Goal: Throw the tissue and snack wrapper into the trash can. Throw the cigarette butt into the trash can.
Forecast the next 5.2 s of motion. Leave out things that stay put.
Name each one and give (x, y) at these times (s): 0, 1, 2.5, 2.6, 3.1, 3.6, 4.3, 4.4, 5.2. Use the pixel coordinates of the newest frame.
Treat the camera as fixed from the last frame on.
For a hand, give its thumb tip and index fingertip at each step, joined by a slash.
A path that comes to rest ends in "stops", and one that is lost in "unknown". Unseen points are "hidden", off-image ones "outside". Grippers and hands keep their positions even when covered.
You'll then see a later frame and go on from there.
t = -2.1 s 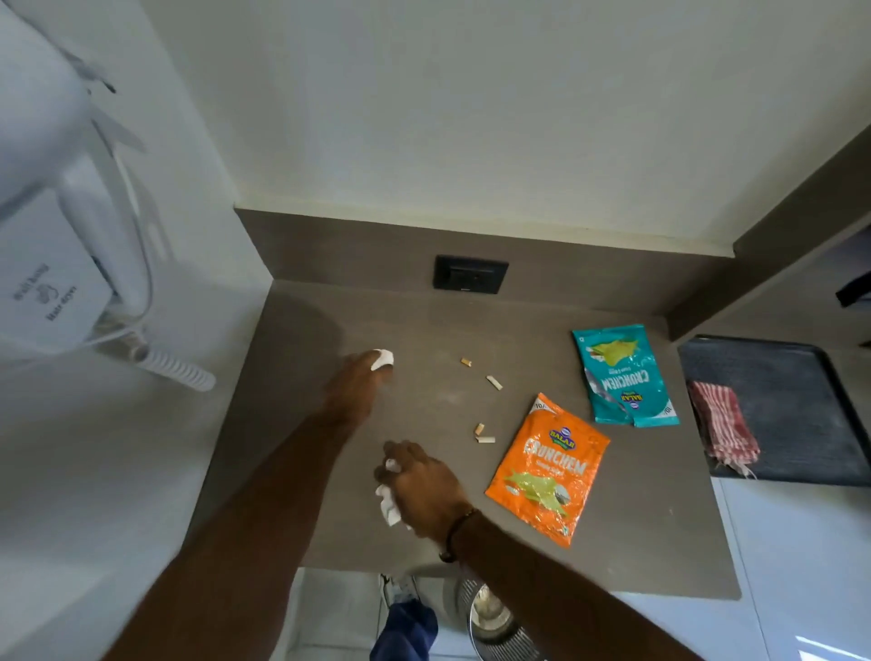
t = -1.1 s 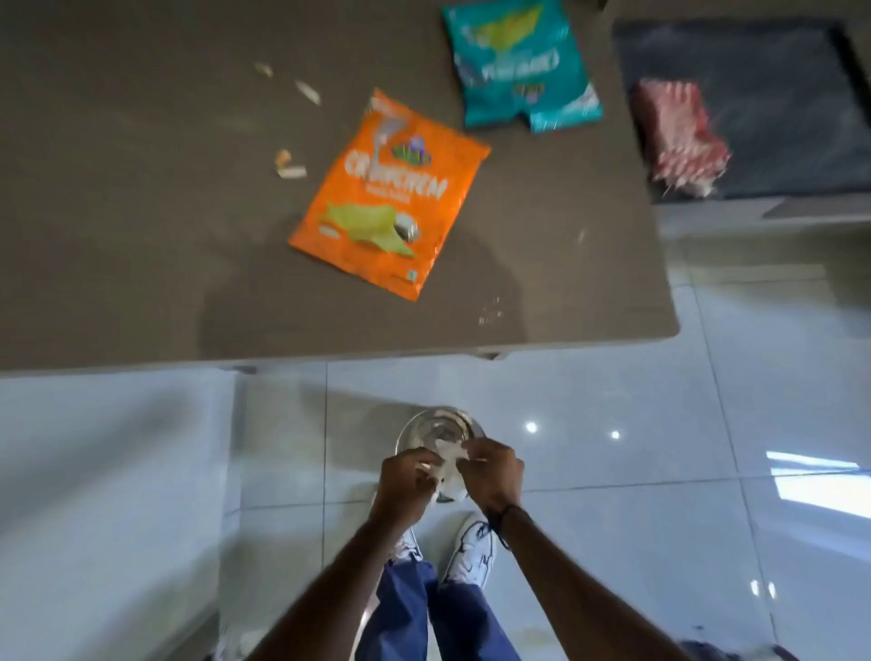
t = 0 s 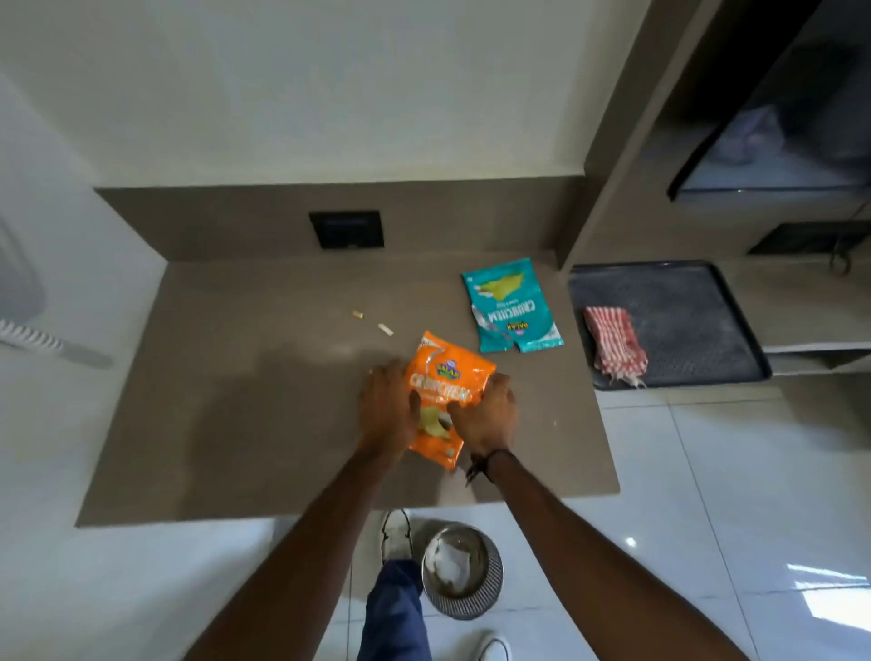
orange snack wrapper: (441, 397) (506, 328) (459, 591) stops
teal snack wrapper: (512, 307) (503, 272) (461, 568) stops
white cigarette butt: (385, 328) (385, 328) (385, 328) (385, 328) (385, 328) (385, 328) (353, 314) (353, 316) (460, 514)
left hand: (413, 399)/(399, 377) (487, 310)/(465, 297) (437, 600)/(435, 573) (436, 612)/(435, 585) (413, 550)/(421, 538) (372, 403)/(380, 377) (333, 343)/(342, 340) (329, 346)/(339, 342) (457, 522)/(456, 510)
right hand: (452, 406)/(481, 386) (517, 303)/(532, 287) (488, 596)/(495, 569) (493, 608)/(501, 583) (472, 568)/(465, 543) (408, 374)/(404, 367) (350, 310)/(350, 308) (351, 310)/(349, 310) (461, 536)/(462, 523)

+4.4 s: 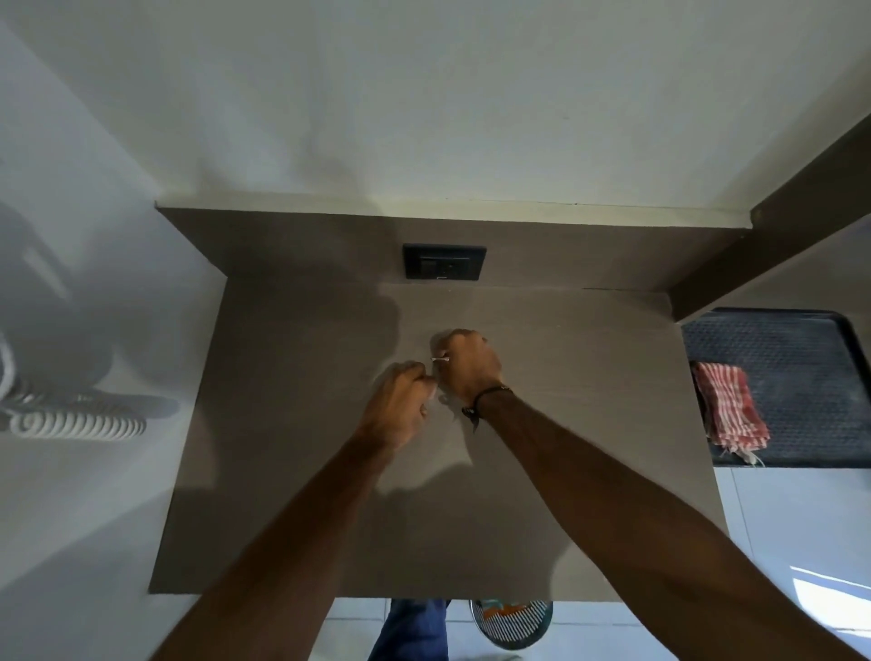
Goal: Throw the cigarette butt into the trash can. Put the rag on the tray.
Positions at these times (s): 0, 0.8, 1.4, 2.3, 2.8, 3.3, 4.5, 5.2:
white cigarette butt: (440, 360) (563, 611) hidden hidden hidden hidden hidden hidden
red and white checked rag: (731, 409) (731, 409) (731, 409) (731, 409) (731, 409) (730, 405) (680, 402) (680, 409)
left hand: (418, 400)/(428, 395) (570, 633)/(573, 624) (541, 653)/(542, 643) outside (676, 599)/(690, 601) (748, 426)/(739, 409) (711, 473)/(717, 456) (516, 657)/(520, 655)
right hand: (443, 360)/(439, 357) (571, 646)/(569, 624) (550, 637)/(554, 625) outside (759, 638)/(745, 624) (793, 433)/(794, 434) (745, 456)/(759, 463) (581, 643)/(591, 646)

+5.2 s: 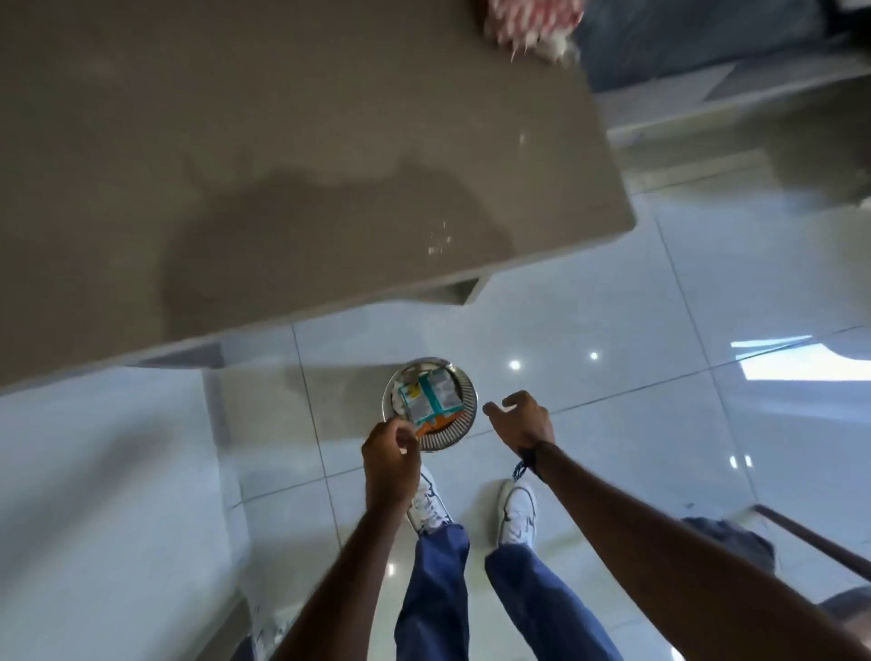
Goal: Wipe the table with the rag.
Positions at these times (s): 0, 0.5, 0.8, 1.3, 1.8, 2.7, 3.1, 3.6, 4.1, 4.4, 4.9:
round metal trash can: (430, 405) (425, 409) (433, 464) (463, 521) (418, 458) (418, 394) (386, 398) (389, 391) (396, 397) (423, 407) (462, 409)
red and white checked rag: (533, 19) (533, 19) (533, 19) (533, 19) (533, 19) (534, 63) (425, 306) (403, 258) (512, 112) (536, 148) (536, 148)
left hand: (411, 439)/(416, 435) (413, 443)/(399, 442) (408, 516)/(392, 516) (421, 657)/(428, 633) (382, 558)/(358, 544) (387, 413)/(378, 425) (350, 444)/(340, 423) (327, 444)/(311, 423) (332, 443)/(324, 428) (382, 422)/(374, 427) (430, 432)/(427, 424)
right hand: (487, 402)/(504, 406) (470, 429)/(472, 434) (507, 495)/(519, 500) (639, 601)/(658, 632) (625, 194)/(634, 156) (522, 72)/(485, 17) (421, 321)/(343, 301) (423, 273)/(373, 254) (503, 86)/(520, 67) (505, 351)/(517, 349) (496, 413)/(490, 401)

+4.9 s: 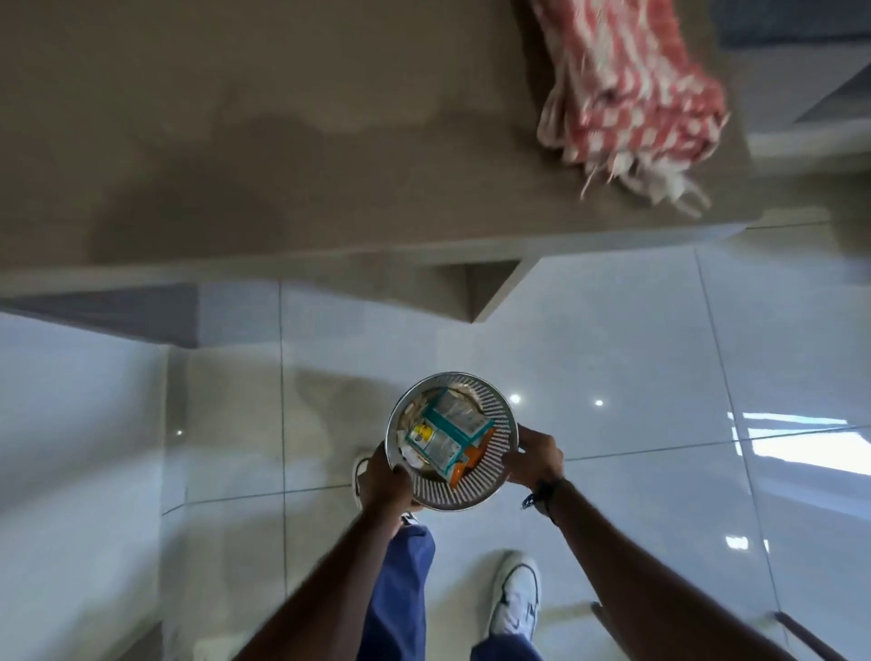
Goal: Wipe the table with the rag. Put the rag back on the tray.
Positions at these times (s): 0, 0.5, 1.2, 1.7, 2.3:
red and white checked rag: (630, 89) (630, 89) (630, 89) (605, 66) outside
left hand: (408, 464)/(406, 453) (418, 474)/(423, 469) (439, 529)/(440, 518) outside/(610, 9) outside
right hand: (492, 454)/(487, 438) (493, 456)/(483, 445) (528, 505)/(527, 490) outside outside

